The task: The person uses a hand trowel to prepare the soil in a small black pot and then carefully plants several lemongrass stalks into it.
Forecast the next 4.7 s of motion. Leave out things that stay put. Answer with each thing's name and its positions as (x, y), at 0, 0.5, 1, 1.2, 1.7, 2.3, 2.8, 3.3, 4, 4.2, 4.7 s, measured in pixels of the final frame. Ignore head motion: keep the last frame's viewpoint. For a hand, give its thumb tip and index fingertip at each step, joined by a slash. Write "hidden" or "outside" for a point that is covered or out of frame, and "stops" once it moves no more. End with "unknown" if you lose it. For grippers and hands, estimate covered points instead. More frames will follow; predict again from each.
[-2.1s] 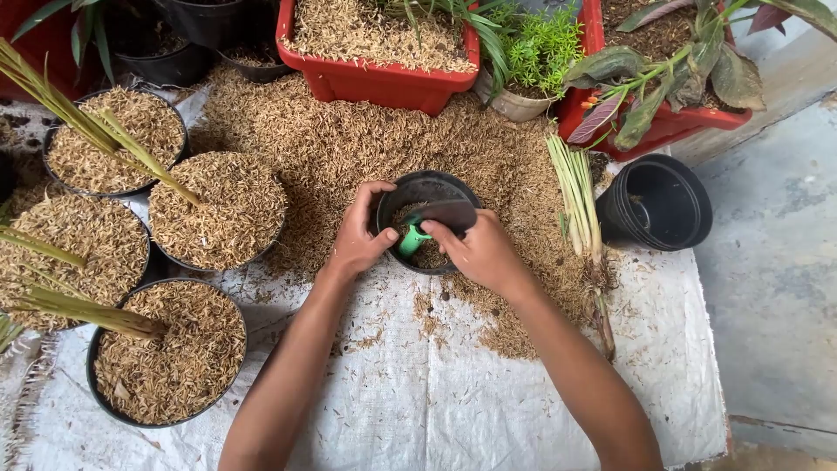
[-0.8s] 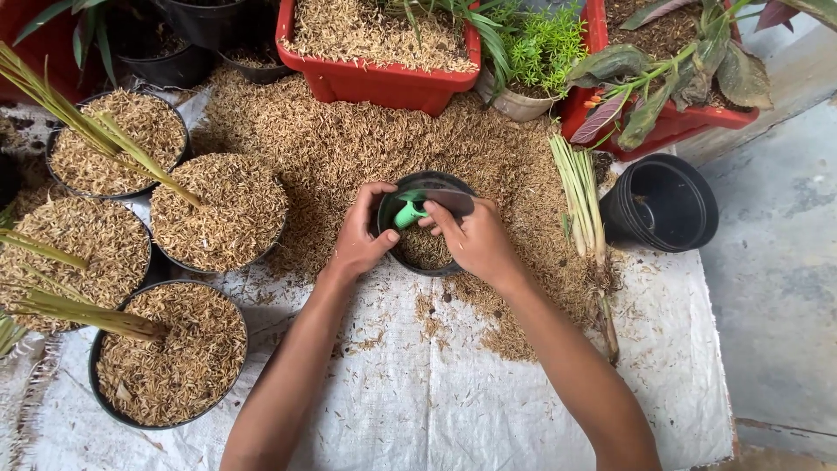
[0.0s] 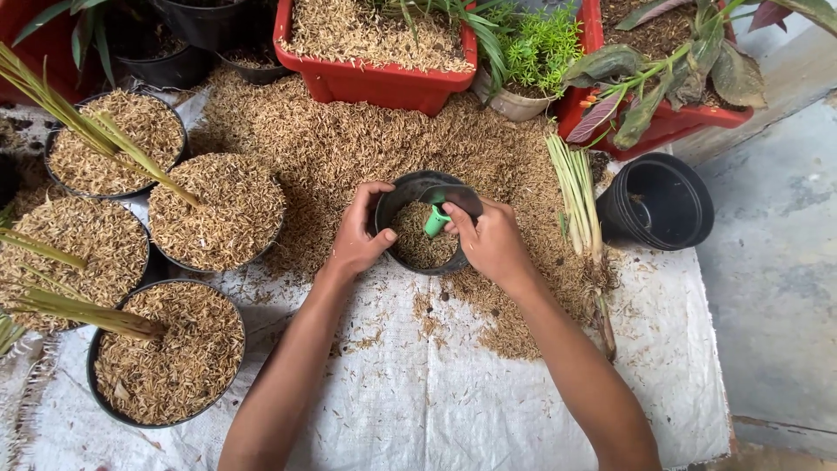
hand trowel with green handle: (446, 207) (449, 202) (443, 203) (447, 205) (451, 207) (456, 207) (501, 186) (559, 178) (535, 206) (532, 214) (527, 201)
right hand: (445, 201)/(445, 220) (450, 198)/(452, 217) (445, 197)/(444, 214) (451, 200)/(447, 213) (450, 200)/(447, 209) (453, 204)/(446, 200) (510, 179)/(493, 192) (564, 166)/(564, 178) (544, 192)/(541, 181) (538, 203)/(554, 190) (533, 213)/(530, 220)

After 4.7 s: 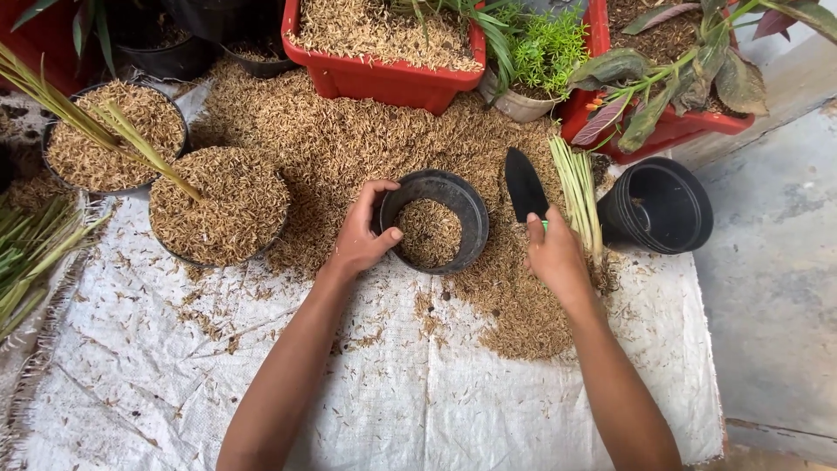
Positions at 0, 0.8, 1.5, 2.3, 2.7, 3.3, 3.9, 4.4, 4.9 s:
hand trowel with green handle: (530, 203) (536, 207) (532, 209) (505, 210) (510, 199) (528, 210) (531, 213) (535, 220) (473, 216)
right hand: (536, 214)/(532, 222) (541, 229)/(550, 222) (531, 225)/(531, 241) (528, 224)/(504, 240) (523, 234)/(518, 231) (536, 242)/(538, 233) (537, 236)/(537, 237) (546, 228)/(528, 229) (503, 247)/(494, 244)

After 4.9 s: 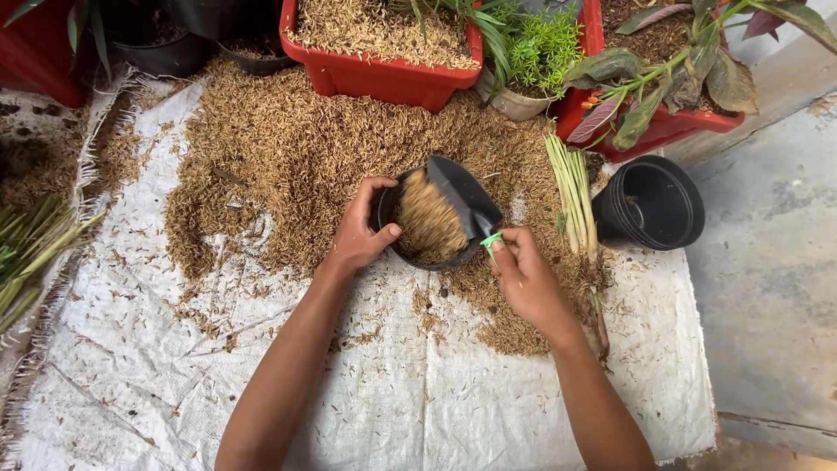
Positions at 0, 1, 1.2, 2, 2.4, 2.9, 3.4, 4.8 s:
hand trowel with green handle: (471, 215) (549, 212) (536, 212) (491, 213) (516, 161) (447, 176) (460, 196) (440, 201)
right hand: (500, 245)/(491, 242) (554, 240)/(557, 233) (536, 239)/(539, 238) (507, 249)/(497, 244) (502, 196)/(482, 189) (428, 176)/(417, 183) (455, 208)/(458, 223) (434, 204)/(439, 223)

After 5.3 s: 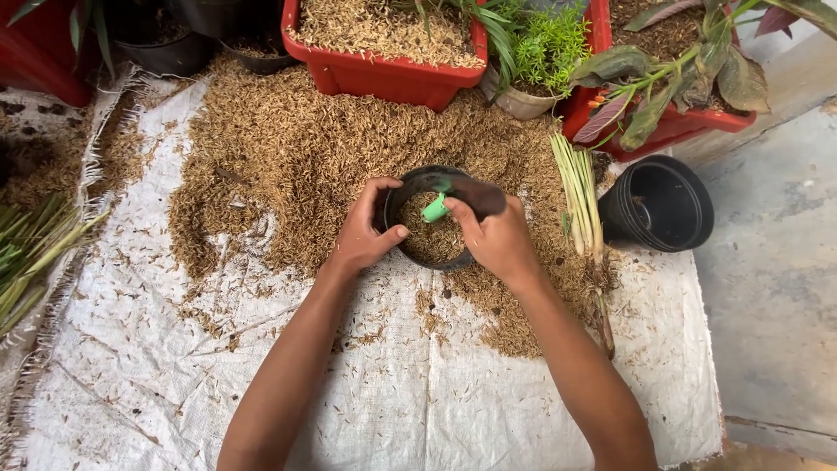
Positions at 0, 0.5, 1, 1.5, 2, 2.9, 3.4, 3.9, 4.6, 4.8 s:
hand trowel with green handle: (458, 200) (458, 226) (466, 182) (440, 188) (459, 204) (453, 198) (452, 187) (448, 178) (450, 196) (461, 188)
right hand: (446, 197)/(448, 208) (454, 230)/(459, 240) (457, 183)/(466, 200) (423, 186)/(428, 202) (446, 207)/(457, 216) (444, 199)/(443, 208) (442, 190)/(456, 209) (441, 186)/(456, 204) (439, 195)/(441, 201) (453, 198)/(464, 218)

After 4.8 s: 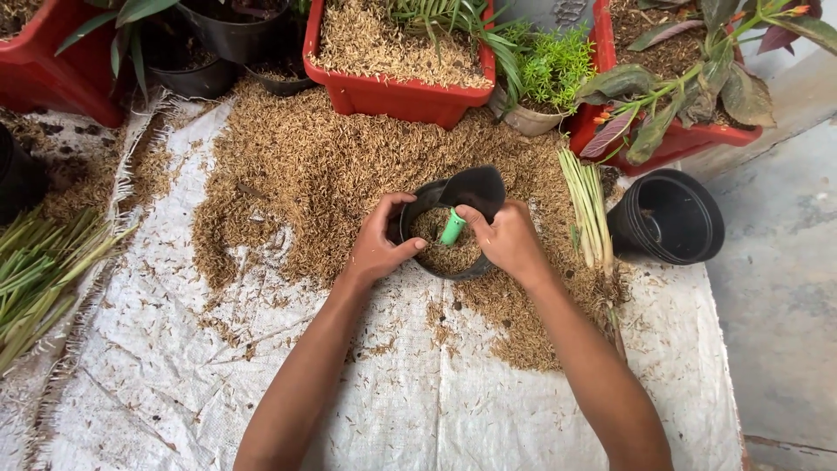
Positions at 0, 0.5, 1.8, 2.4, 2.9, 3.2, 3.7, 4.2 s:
hand trowel with green handle: (467, 203) (462, 213) (572, 207) (546, 240) (534, 236) stops
right hand: (459, 212)/(470, 231) (455, 212)/(456, 223) (591, 180)/(576, 177) (542, 222)/(555, 217) (586, 250)/(601, 247) (579, 250)/(596, 249) (580, 245)/(595, 249) (587, 232)/(609, 215)

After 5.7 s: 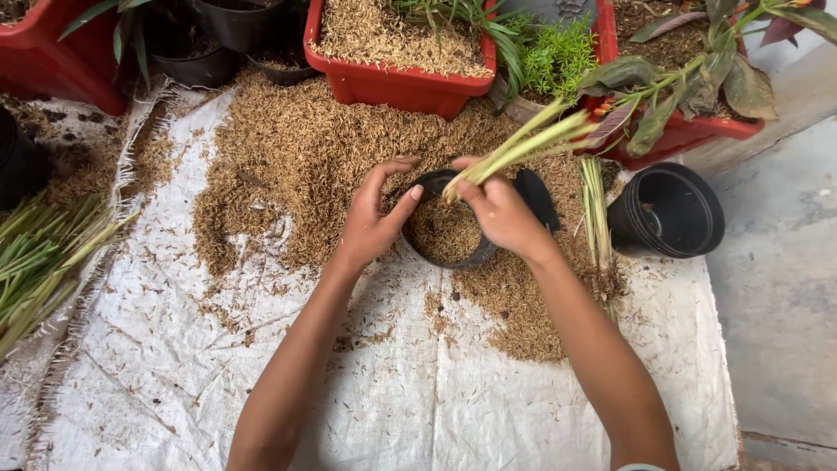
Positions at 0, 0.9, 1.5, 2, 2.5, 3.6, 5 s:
hand trowel with green handle: (538, 205) (538, 205) (547, 224) (552, 221) (571, 216) (513, 239) (524, 204)
small black plastic pot: (450, 220) (450, 220) (450, 220) (450, 220) (450, 220) (452, 225) (429, 230)
bunch of trimmed lemongrass stalks: (517, 150) (461, 169) (464, 172) (464, 173) (465, 175) (454, 162) (448, 169)
left hand: (419, 188)/(412, 167) (452, 208)/(457, 181) (454, 214)/(454, 189) (455, 214)/(453, 191) (455, 214)/(454, 191) (447, 211)/(445, 188) (435, 220)/(434, 197)
right hand: (462, 179)/(453, 166) (514, 208)/(521, 194) (535, 260)/(553, 249) (546, 268)/(565, 263) (584, 260)/(593, 247) (506, 258)/(499, 253) (550, 219)/(546, 208)

